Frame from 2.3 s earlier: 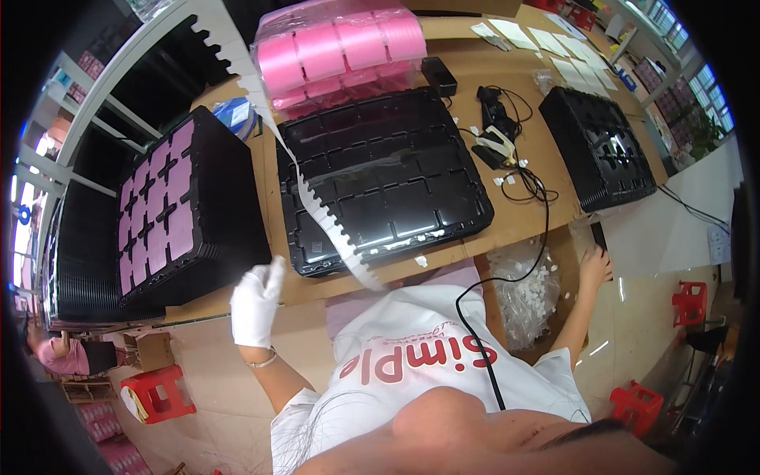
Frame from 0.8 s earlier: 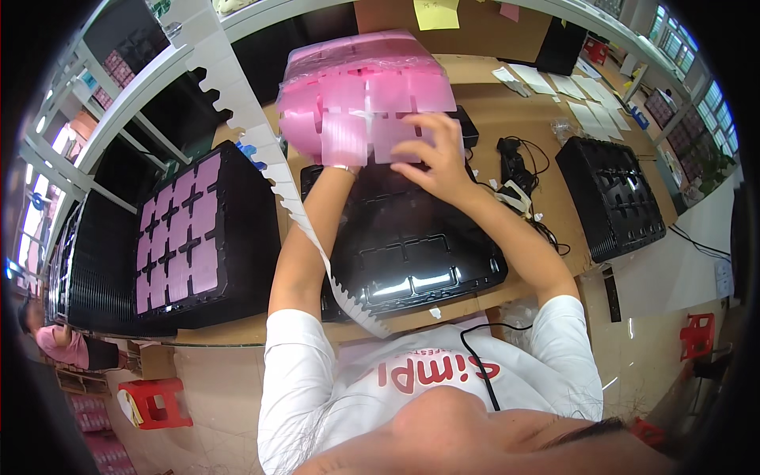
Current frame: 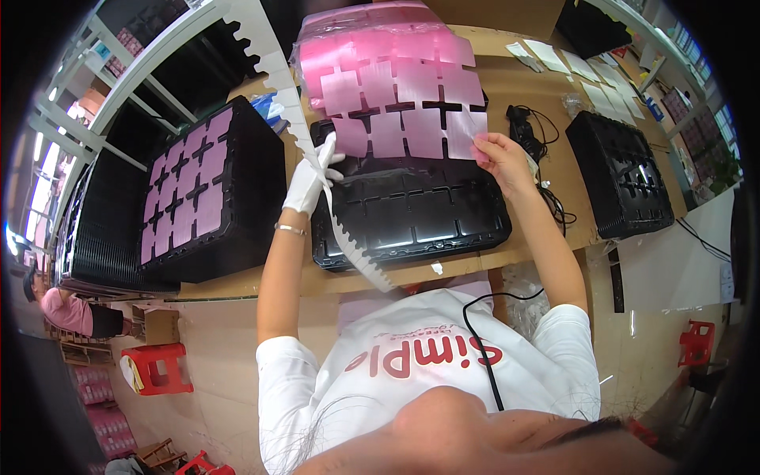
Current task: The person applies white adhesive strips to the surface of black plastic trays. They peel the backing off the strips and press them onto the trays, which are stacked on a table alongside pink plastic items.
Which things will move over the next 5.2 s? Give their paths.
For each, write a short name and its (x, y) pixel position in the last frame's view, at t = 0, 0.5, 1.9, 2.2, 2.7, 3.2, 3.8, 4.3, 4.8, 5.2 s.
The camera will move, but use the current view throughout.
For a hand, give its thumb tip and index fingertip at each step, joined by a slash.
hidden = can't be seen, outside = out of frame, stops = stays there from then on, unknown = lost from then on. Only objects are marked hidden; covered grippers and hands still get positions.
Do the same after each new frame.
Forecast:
pink slotted film sheet: (398, 97) (375, 103) (401, 176) (405, 178) stops
left hand: (337, 139)/(337, 149) (288, 122)/(293, 123) (336, 229)/(330, 254) (333, 230)/(330, 252) (328, 236)/(323, 258) stops
right hand: (479, 140)/(476, 138) (453, 134)/(453, 134) (486, 215)/(492, 197) (487, 211)/(494, 191) (485, 208)/(491, 187) (477, 197)/(477, 191) (482, 188)/(481, 188) (496, 171)/(491, 169) (482, 181)/(487, 174) (486, 176)/(484, 172)

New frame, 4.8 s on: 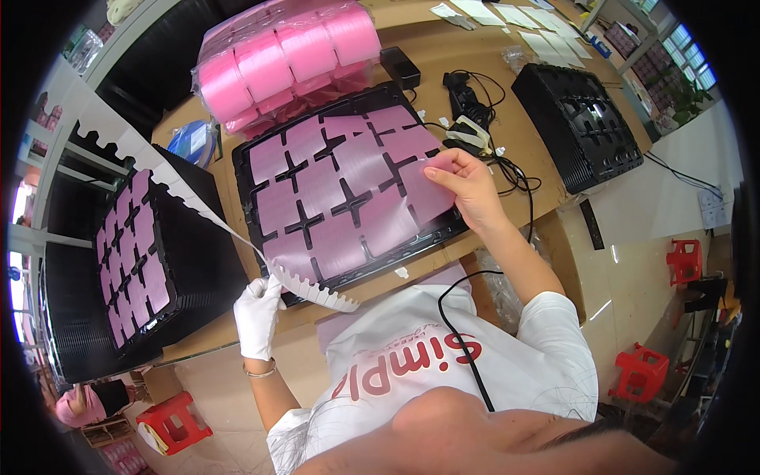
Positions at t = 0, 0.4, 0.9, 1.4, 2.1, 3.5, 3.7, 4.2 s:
pink slotted film sheet: (347, 188) (348, 189) (356, 191) (356, 191) (390, 192) (511, 29) (523, 43) (504, 48)
left hand: (277, 275)/(280, 294) (277, 274)/(280, 293) (275, 276)/(279, 291) (274, 275)/(278, 291) (306, 269)/(303, 266) (268, 283)/(279, 301) (270, 281)/(279, 299) (274, 276)/(279, 298)
right hand: (429, 172)/(433, 163) (432, 166)/(429, 161) (443, 161)/(435, 155) (440, 160)/(435, 152) (422, 153)/(437, 122) (506, 45)/(512, 43) (500, 45)/(504, 43) (487, 56)/(493, 50)

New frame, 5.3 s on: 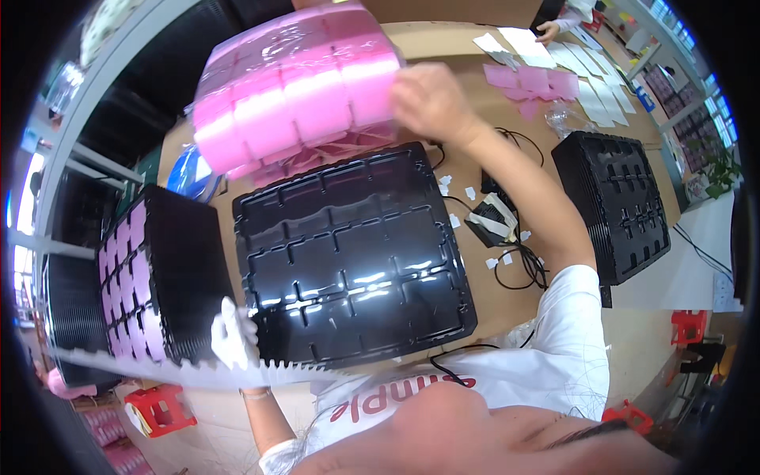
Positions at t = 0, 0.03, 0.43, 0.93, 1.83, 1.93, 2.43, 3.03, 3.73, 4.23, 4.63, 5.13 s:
pink slotted film sheet: (297, 101) (297, 101) (285, 103) (273, 94) (274, 81) (271, 76) (261, 85) (305, 155) (341, 255) (341, 268) (343, 270) (347, 258)
left hand: (228, 302)/(246, 317) (226, 296)/(244, 310) (263, 267)/(267, 280) (316, 170)/(305, 131) (363, 158)/(349, 122) (331, 138)/(297, 101) (318, 120)/(302, 113) (307, 114)/(284, 96) (288, 320)/(272, 288) (282, 323)/(256, 295) (283, 318)/(264, 294) (285, 236)/(271, 213)
right hand: (403, 98)/(402, 83) (378, 120)/(373, 103) (325, 132)/(321, 120) (292, 35)/(299, 28) (296, 30)/(309, 22) (294, 27)/(305, 19) (280, 39)/(287, 30) (386, 146)/(421, 118) (428, 241)/(430, 227) (443, 276)/(451, 246) (443, 284)/(453, 255) (392, 209)/(390, 182)

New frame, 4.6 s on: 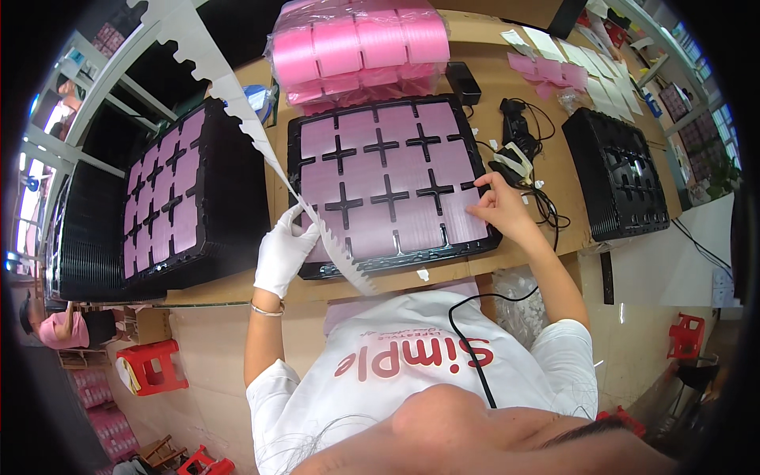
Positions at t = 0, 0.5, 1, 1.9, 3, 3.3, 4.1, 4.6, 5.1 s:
long white notched adhesive strip: (275, 166) (275, 166) (275, 166) (275, 166) (275, 166) (275, 166) (244, 208) (308, 190) (289, 181)
pink slotted film sheet: (387, 180) (386, 180) (157, 198) stops
black plastic tray: (391, 190) (391, 190) (391, 190) (388, 188) (170, 188) (167, 202) stops
left hand: (321, 225)/(302, 207) (335, 152)/(324, 134) (330, 211)/(333, 185) (290, 224)/(286, 227) (179, 204)/(169, 183) (209, 248)/(197, 218) (316, 221)/(326, 211) (328, 222)/(334, 218) (346, 235)/(348, 239)
right hand: (469, 209)/(478, 186) (430, 141)/(429, 121) (468, 187)/(456, 168) (487, 222)/(484, 189) (509, 194)/(496, 169) (496, 208)/(478, 184) (373, 261)/(363, 238) (366, 257)/(366, 249) (365, 261)/(367, 248)

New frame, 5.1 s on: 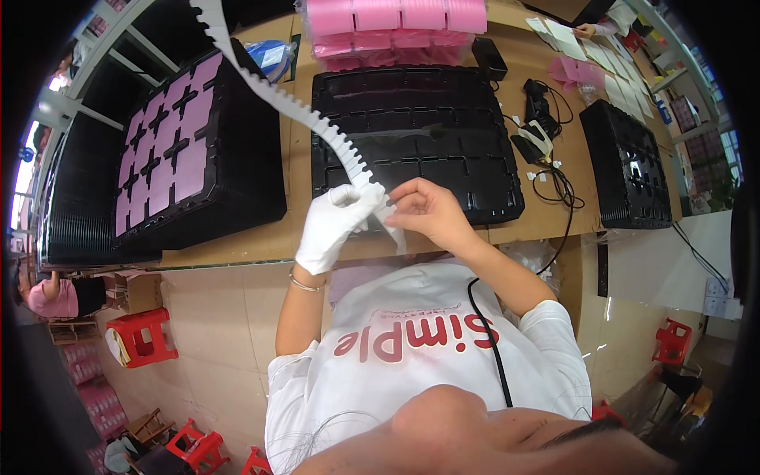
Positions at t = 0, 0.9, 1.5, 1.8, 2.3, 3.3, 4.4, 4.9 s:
long white notched adhesive strip: (321, 126) (281, 128) (292, 131) (286, 136) (265, 159) (320, 126) (322, 112) (318, 109)
small white adhesive tabs: (386, 214) (343, 95) (365, 110) (382, 189) (349, 204) (410, 180) (472, 88) (467, 86)
left hand: (373, 190)/(373, 195) (336, 181)/(338, 182) (329, 179)/(330, 179) (333, 181)/(335, 179) (314, 203)/(317, 202) (354, 166)/(356, 169) (368, 168)/(364, 168) (368, 168)/(368, 170)
right hand: (390, 220)/(392, 206) (343, 90)/(347, 87) (365, 101)/(355, 99) (352, 198)/(354, 190) (349, 200)/(354, 195) (377, 188)/(379, 183) (473, 97)/(477, 94) (467, 83)/(470, 80)

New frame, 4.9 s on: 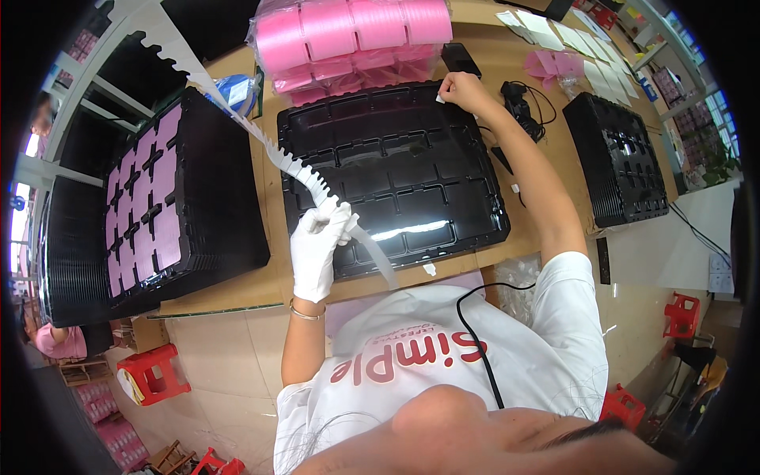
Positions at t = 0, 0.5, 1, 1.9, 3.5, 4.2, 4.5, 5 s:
long white notched adhesive strip: (280, 158) (298, 162) (323, 164) (319, 176) (302, 166) stops
pink slotted film sheet: hidden hidden (368, 37) (368, 37) (336, 16) (371, 35) (366, 65) (391, 160)
small white adhesive tabs: (441, 99) (433, 195) (481, 215) (551, 248) hidden hidden hidden hidden
left hand: (341, 210)/(342, 210) (369, 211)/(367, 209) (395, 212)/(395, 212) (396, 250)/(390, 246) (366, 113)/(358, 109) (370, 64)/(360, 39) (254, 116)/(284, 109) (314, 211)/(303, 213)
right hand: (440, 94)/(443, 91) (424, 178)/(415, 180) (452, 221)/(455, 217) (556, 245)/(558, 244) outside (442, 82)/(491, 52) (456, 93)/(453, 93) (470, 203)/(478, 205)

